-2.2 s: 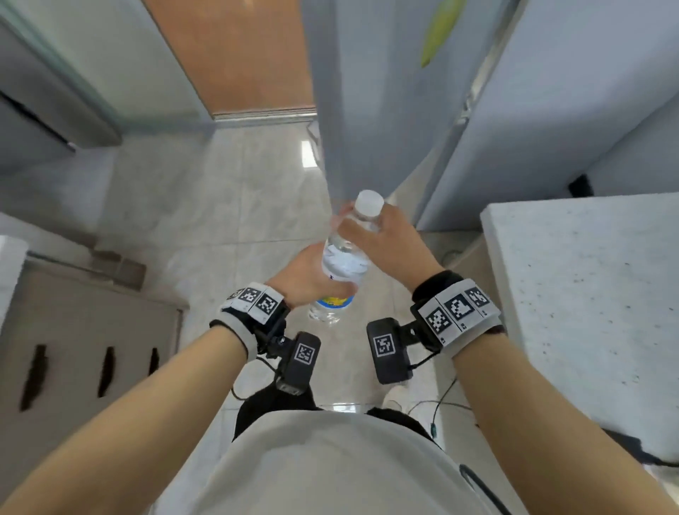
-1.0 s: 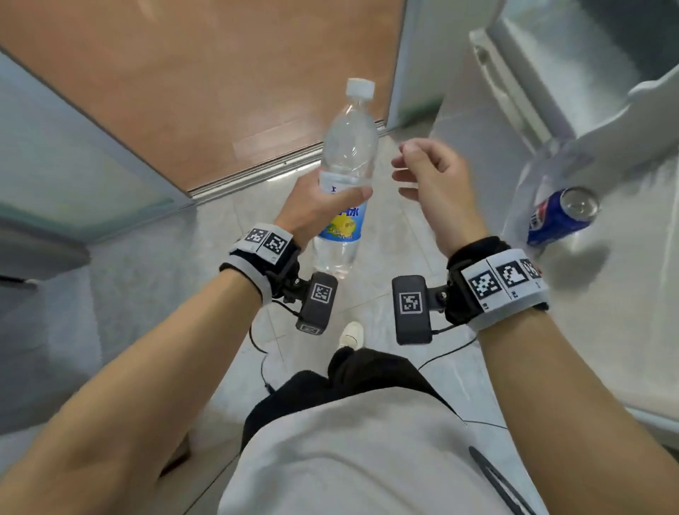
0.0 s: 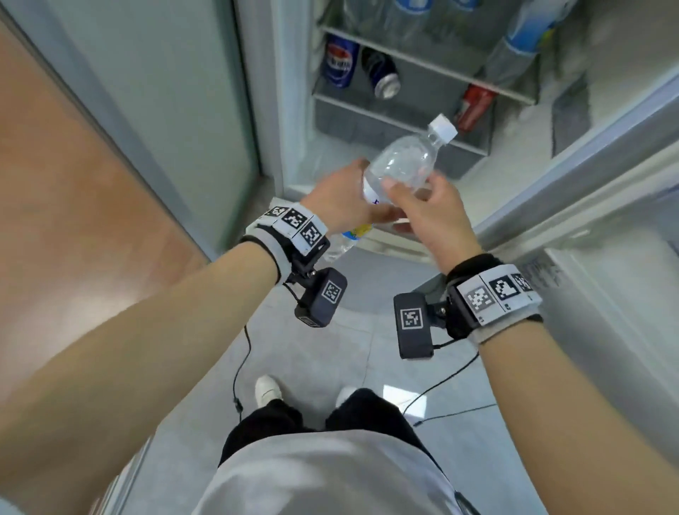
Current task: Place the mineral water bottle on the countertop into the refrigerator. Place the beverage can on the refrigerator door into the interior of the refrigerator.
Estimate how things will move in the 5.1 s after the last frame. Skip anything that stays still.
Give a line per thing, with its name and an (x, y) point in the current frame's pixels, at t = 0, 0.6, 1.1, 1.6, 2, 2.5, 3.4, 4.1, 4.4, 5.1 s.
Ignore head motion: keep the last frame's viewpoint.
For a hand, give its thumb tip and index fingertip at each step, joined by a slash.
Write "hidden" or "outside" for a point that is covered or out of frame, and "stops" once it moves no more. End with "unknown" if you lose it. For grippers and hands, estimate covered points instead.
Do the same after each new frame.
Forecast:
clear water bottle with blue and yellow label: (384, 185) (485, 52) (485, 4) outside (477, 6) stops
blue Pepsi can: (380, 72) (380, 72) (380, 72) (380, 72) (380, 72) (380, 72) (383, 73) (383, 75) (392, 78) (392, 82)
left hand: (404, 213)/(381, 182) (437, 101)/(439, 77) (410, 77)/(426, 58) (414, 76)/(421, 59) (413, 64)/(424, 49) (359, 113)/(371, 111) (342, 133)/(348, 102) (340, 137)/(348, 104) stops
right hand: (386, 179)/(395, 173) (479, 26)/(515, 20) outside outside (484, 8)/outside (439, 113)/(428, 90) (382, 97)/(387, 88) (379, 96)/(397, 74) (373, 99)/(398, 75) (369, 90)/(401, 71)

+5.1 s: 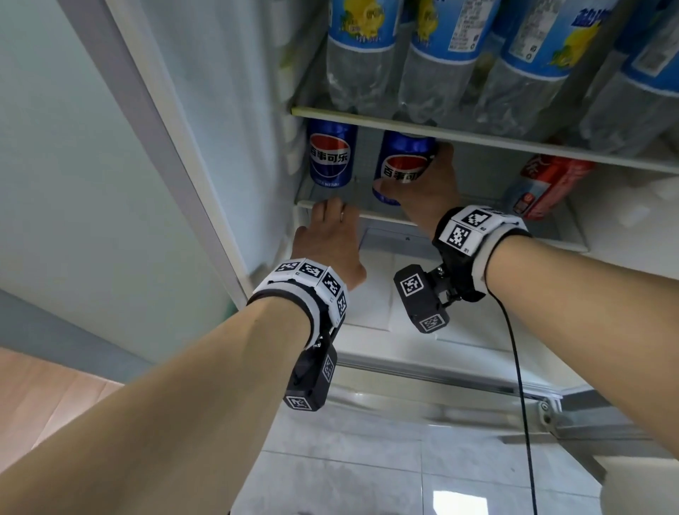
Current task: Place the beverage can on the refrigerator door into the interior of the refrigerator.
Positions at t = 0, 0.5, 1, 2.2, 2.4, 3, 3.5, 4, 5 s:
blue Pepsi can: (404, 166) (394, 163) (378, 167) stops
blue Pepsi can: outside outside outside outside outside outside outside outside (535, 470)
left hand: (345, 262)/(350, 213) (345, 266)/(351, 215) (378, 280)/(397, 260) outside outside outside outside outside (582, 452)/(519, 417)
right hand: (377, 184)/(420, 151) (375, 186)/(416, 155) (482, 223)/(465, 217) outside outside outside outside outside outside

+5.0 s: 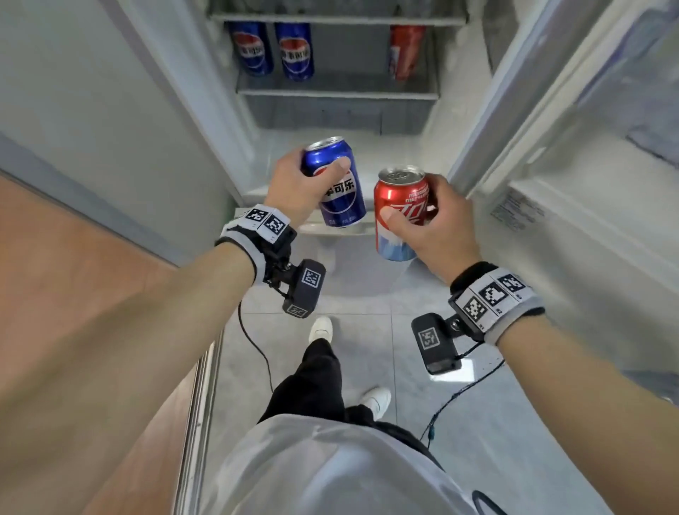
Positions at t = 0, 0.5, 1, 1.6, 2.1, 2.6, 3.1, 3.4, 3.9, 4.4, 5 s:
blue Pepsi can: (335, 183) (324, 74) (336, 51) (334, 51) (333, 49) (331, 48) (324, 42) stops
red Coca-Cola can: (401, 213) (375, 90) (377, 70) (387, 79) (386, 80) (368, 76) (355, 73) (346, 87) (336, 92) (327, 91) (321, 84)
red Coca-Cola can: (404, 50) (404, 50) (404, 50) (404, 50) (404, 50) (404, 50) (404, 50) (402, 49) (400, 54) (388, 51) (373, 51)
left hand: (342, 163)/(329, 163) (341, 74)/(327, 57) (349, 54)/(343, 40) (343, 51)/(323, 28) (344, 54)/(319, 30) (331, 58)/(321, 32) (366, 105)/(357, 74) (357, 113)/(356, 89) (345, 114)/(343, 92) (337, 114)/(333, 90) (330, 107)/(324, 85)
right hand: (382, 210)/(406, 183) (362, 99)/(389, 77) (361, 78)/(389, 60) (371, 84)/(397, 67) (372, 83)/(397, 69) (353, 79)/(379, 60) (338, 68)/(365, 58) (392, 52)/(399, 53) (382, 47)/(404, 38) (371, 68)/(392, 40) (359, 72)/(369, 42)

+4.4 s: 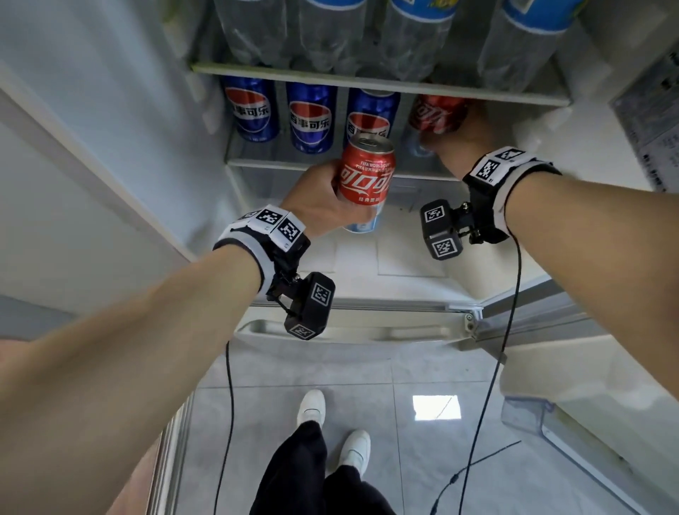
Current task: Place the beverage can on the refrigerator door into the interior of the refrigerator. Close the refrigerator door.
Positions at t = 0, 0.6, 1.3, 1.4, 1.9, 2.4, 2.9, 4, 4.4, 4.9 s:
red Coca-Cola can: (365, 181) (358, 172) (352, 161) (354, 163) (363, 168) (458, 172) (468, 134) (474, 132) stops
red Coca-Cola can: (433, 121) (418, 122) (416, 118) (418, 119) (416, 126) stops
left hand: (379, 215)/(370, 176) (370, 205)/(358, 169) (366, 196)/(356, 155) (367, 199)/(357, 159) (377, 206)/(364, 162) (446, 218)/(443, 163) (413, 197)/(419, 174) (384, 224)/(400, 204) (432, 338)/(461, 317) unknown
right hand: (419, 146)/(446, 111) (403, 150)/(418, 113) (393, 145)/(406, 121) (397, 152)/(405, 132) (422, 144)/(444, 128) (435, 185)/(475, 162) (454, 128)/(475, 117) (429, 234)/(425, 219) (478, 383)/(462, 355) outside

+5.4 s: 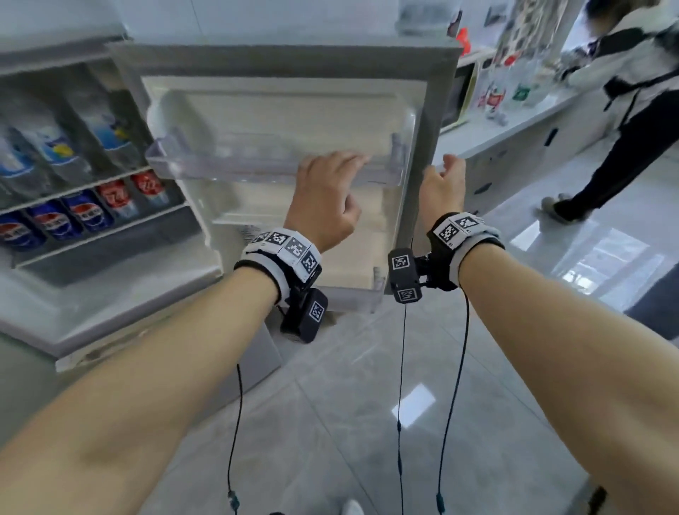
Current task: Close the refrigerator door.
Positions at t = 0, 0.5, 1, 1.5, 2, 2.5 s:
grey refrigerator door: (297, 175) (287, 189) (164, 295) (30, 272) (68, 206) (80, 194)
left hand: (348, 204)/(363, 166) (298, 244)/(321, 207) (41, 360)/(26, 281) outside outside outside
right hand: (432, 167)/(443, 156) (427, 185)/(425, 185) (178, 379)/(223, 356) outside (21, 262)/(5, 229) (27, 238)/(2, 211)

